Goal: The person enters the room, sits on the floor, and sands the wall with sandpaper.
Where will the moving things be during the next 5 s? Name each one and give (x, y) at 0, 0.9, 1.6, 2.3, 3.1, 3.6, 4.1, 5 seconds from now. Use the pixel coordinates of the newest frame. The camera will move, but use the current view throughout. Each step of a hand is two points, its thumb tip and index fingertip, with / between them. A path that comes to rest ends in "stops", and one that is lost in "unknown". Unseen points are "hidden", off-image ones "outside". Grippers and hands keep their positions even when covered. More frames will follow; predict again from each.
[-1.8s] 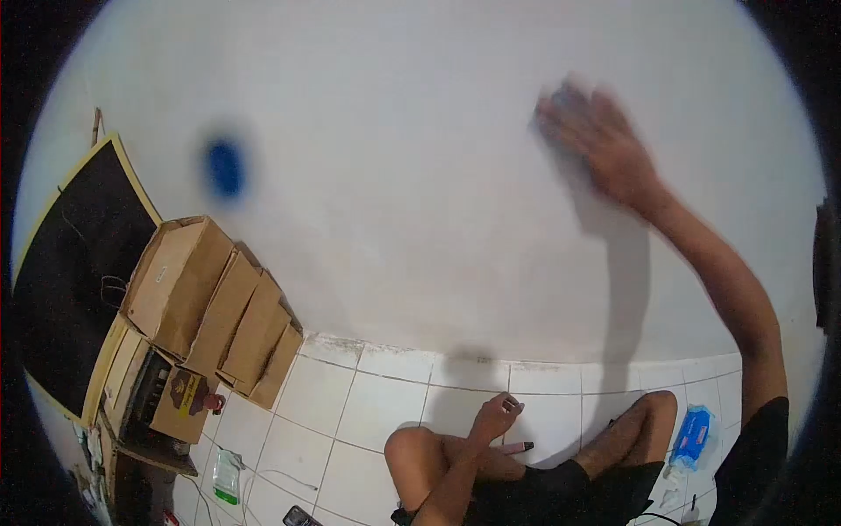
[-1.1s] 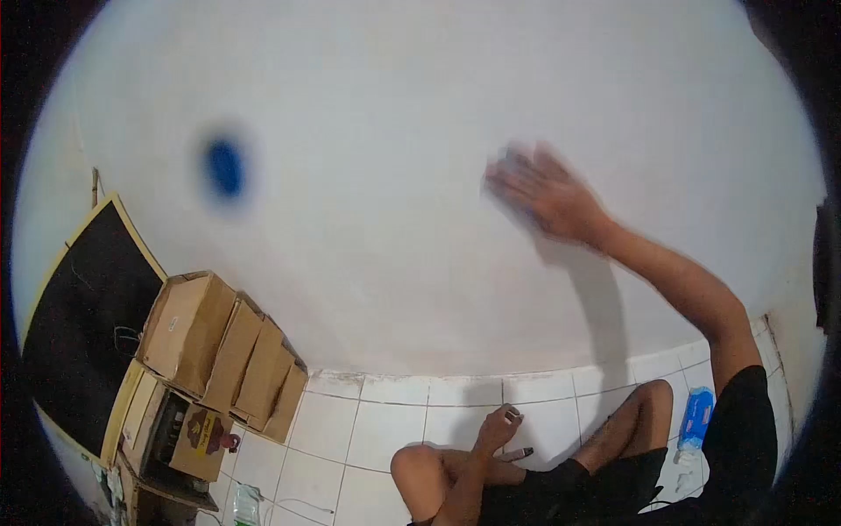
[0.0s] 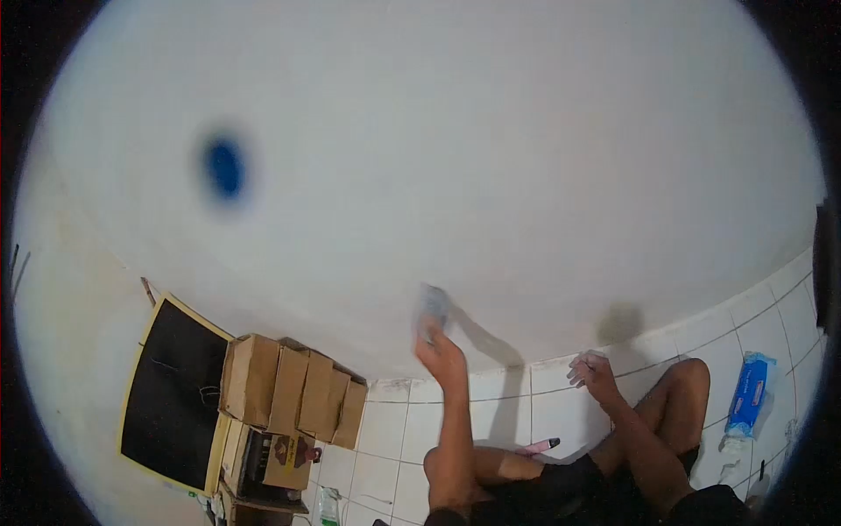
folded blue-grey sandpaper: (432, 308) (438, 207) (513, 234) (564, 286) (536, 202) (552, 257) (567, 274) (429, 449)
small crumpled sandpaper piece: (581, 367) (551, 395) (551, 413) (556, 420) (555, 423) (555, 422) (554, 420) hidden
left hand: (433, 318)/(432, 309) (459, 217)/(420, 185) (524, 243)/(506, 206) (557, 297)/(575, 270) (548, 211)/(516, 176) (562, 266)/(541, 239) (575, 280)/(560, 254) (445, 454)/(428, 441)
right hand: (577, 364)/(573, 368) (544, 398)/(541, 399) (544, 417)/(546, 414) (550, 428)/(556, 422) (552, 429)/(557, 426) (551, 428)/(558, 423) (550, 426)/(558, 424) (551, 417)/(553, 409)

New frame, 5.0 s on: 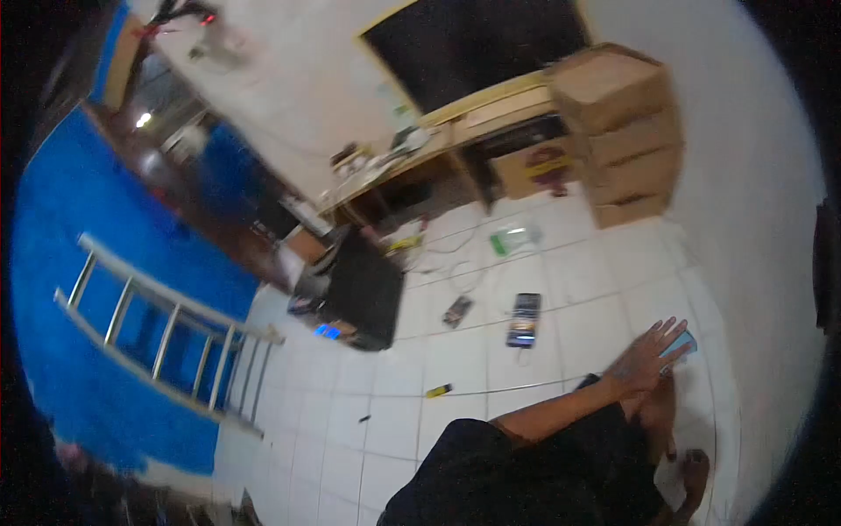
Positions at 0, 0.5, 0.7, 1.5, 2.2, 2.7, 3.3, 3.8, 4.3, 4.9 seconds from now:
folded blue-grey sandpaper: (678, 346) (659, 317) (656, 317) (658, 318) (706, 409) (710, 417) (774, 371) (809, 243) hidden hidden
left hand: (674, 365)/(689, 342) (655, 335)/(660, 319) (656, 332)/(657, 313) (655, 334)/(659, 315) (686, 411)/(706, 402) (705, 410)/(715, 401) (712, 403)/(710, 398) (708, 405)/(707, 403) (707, 415)/(707, 410) (705, 414)/(706, 408)
right hand: (691, 444)/(695, 441) (620, 342)/(622, 341) (614, 336)/(616, 335) (638, 344)/(639, 343) (698, 420)/(708, 406) (708, 429)/(708, 429) (770, 386)/(778, 365) (813, 278)/(807, 233) unknown

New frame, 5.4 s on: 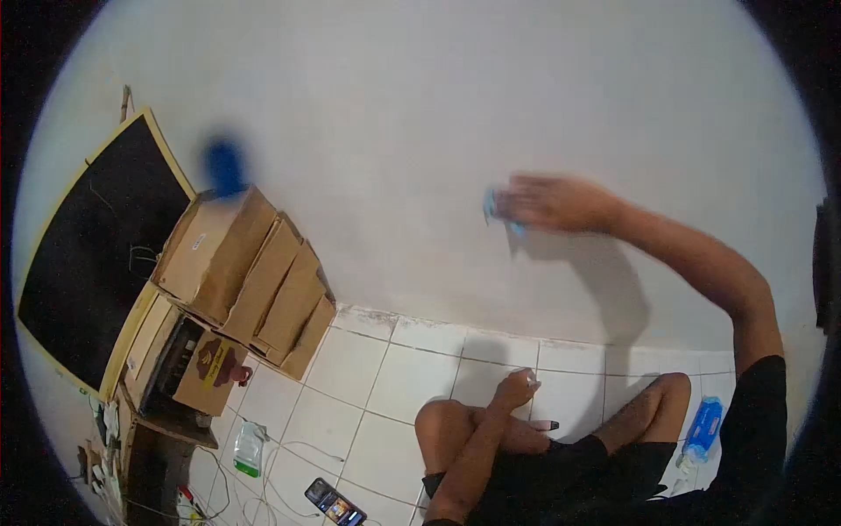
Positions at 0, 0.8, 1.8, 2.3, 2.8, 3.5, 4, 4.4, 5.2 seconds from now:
folded blue-grey sandpaper: (501, 209) (503, 113) (530, 287) (550, 374) (544, 370) (545, 378) (545, 226) hidden hidden
small crumpled sandpaper piece: (531, 379) (534, 379) (530, 382) hidden hidden hidden (499, 355) (510, 357) (514, 360)
left hand: (539, 383)/(531, 381) (543, 381)/(536, 378) (539, 385)/(531, 383) (546, 390)/(540, 365) (538, 377)/(529, 370) (542, 386)/(537, 373) (508, 352)/(499, 352) (516, 355)/(509, 355) (521, 359)/(515, 359)
right hand: (530, 216)/(502, 207) (543, 122)/(510, 89) (557, 291)/(532, 277) (555, 374)/(552, 369) (549, 369)/(550, 374) (558, 376)/(545, 372) (555, 236)/(536, 213) (525, 223)/(493, 216) (533, 252)/(500, 243)

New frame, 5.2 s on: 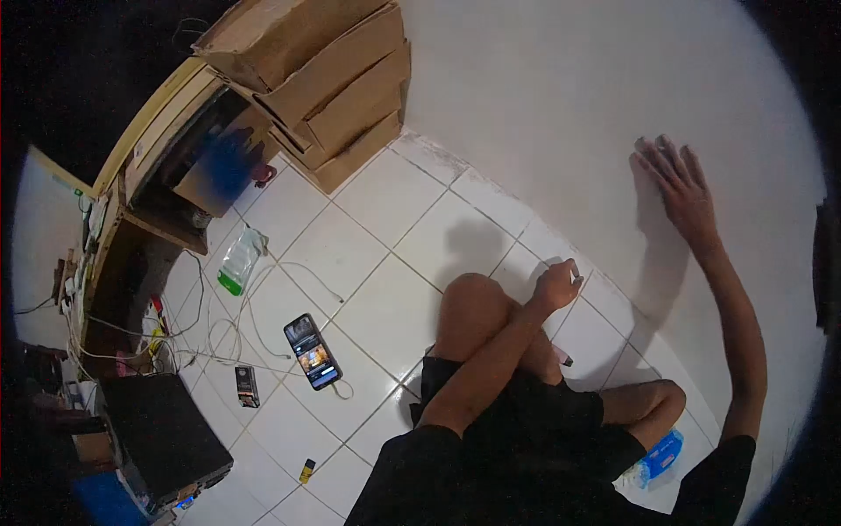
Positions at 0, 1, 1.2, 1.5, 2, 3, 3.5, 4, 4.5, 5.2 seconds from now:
folded blue-grey sandpaper: hidden hidden hidden hidden hidden hidden hidden (657, 125) (651, 141) (652, 186)
small crumpled sandpaper piece: (574, 275) hidden hidden hidden hidden hidden (577, 290) (576, 298) stops
left hand: (581, 278)/(574, 275) (580, 291)/(575, 283) (576, 289)/(571, 281) (579, 289)/(574, 281) (578, 292)/(573, 283) (580, 292)/(573, 285) (582, 297)/(576, 290) (581, 301)/(574, 293) stops
right hand: (665, 182)/(646, 151) (717, 74)/(701, 35) (646, 175)/(617, 149) (689, 43)/(678, 18) (652, 132)/(626, 106) (654, 142)/(630, 96) unknown

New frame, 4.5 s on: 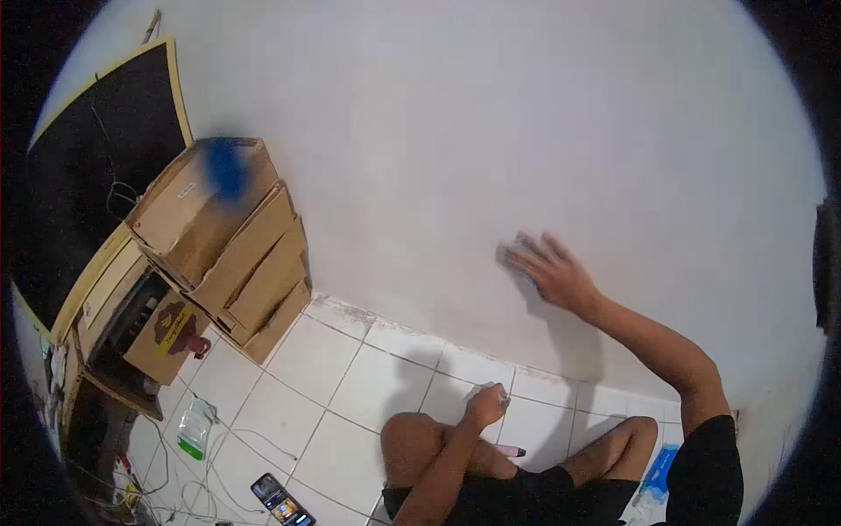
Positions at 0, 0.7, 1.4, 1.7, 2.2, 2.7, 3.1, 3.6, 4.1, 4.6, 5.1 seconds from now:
folded blue-grey sandpaper: (514, 252) (528, 289) (538, 297) (563, 225) (537, 341) (569, 395) (517, 334) (592, 258) (557, 245) (553, 258) (509, 290)
small crumpled sandpaper piece: (503, 398) (502, 400) (501, 403) (504, 406) (501, 404) (557, 399) (600, 393) (571, 403) stops
left hand: (508, 401)/(502, 395) (509, 404)/(501, 399) (508, 405)/(501, 401) (511, 408)/(502, 405) (510, 407)/(501, 401) (572, 408)/(569, 403) (525, 343)/(514, 334) (609, 276)/(579, 255) (560, 252)/(528, 231) (567, 257)/(532, 244) (509, 275)/(489, 254)
right hand: (537, 277)/(508, 251) (544, 303)/(516, 283) (553, 307)/(525, 280) (578, 239)/(551, 203) (549, 352)/(530, 332) (571, 395)/(572, 391) (593, 394)/(594, 395) (568, 406)/(567, 404) (567, 413)/(566, 412) stops

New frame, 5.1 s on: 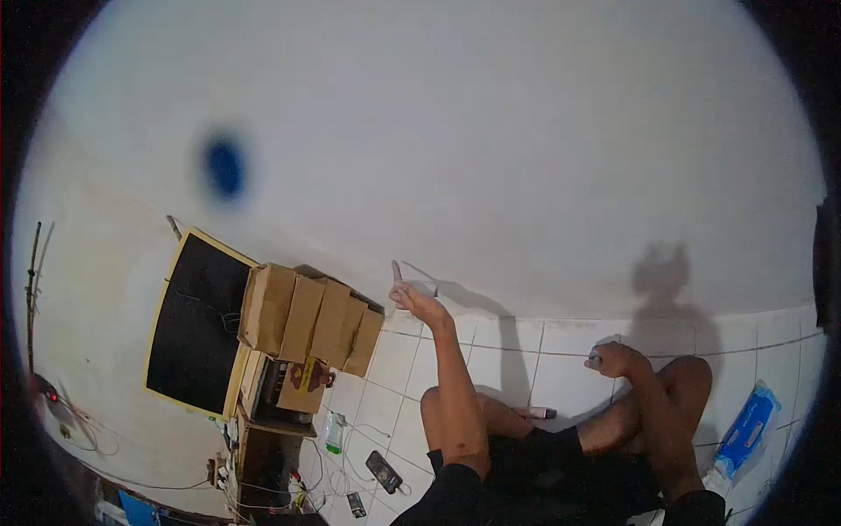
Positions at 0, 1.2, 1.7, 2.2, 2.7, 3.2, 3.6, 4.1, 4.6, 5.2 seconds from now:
folded blue-grey sandpaper: (418, 287) (397, 259) (412, 257) (397, 245) (411, 251) (415, 251) (400, 255) (405, 253) (424, 256) (412, 257)
left hand: (397, 282)/(392, 267) (405, 256)/(384, 259) (428, 252)/(398, 255) (414, 241)/(387, 246) (426, 247)/(398, 252) (449, 246)/(410, 247) (405, 247)/(385, 254) (422, 251)/(397, 254) (445, 253)/(414, 253) (433, 254)/(410, 250)

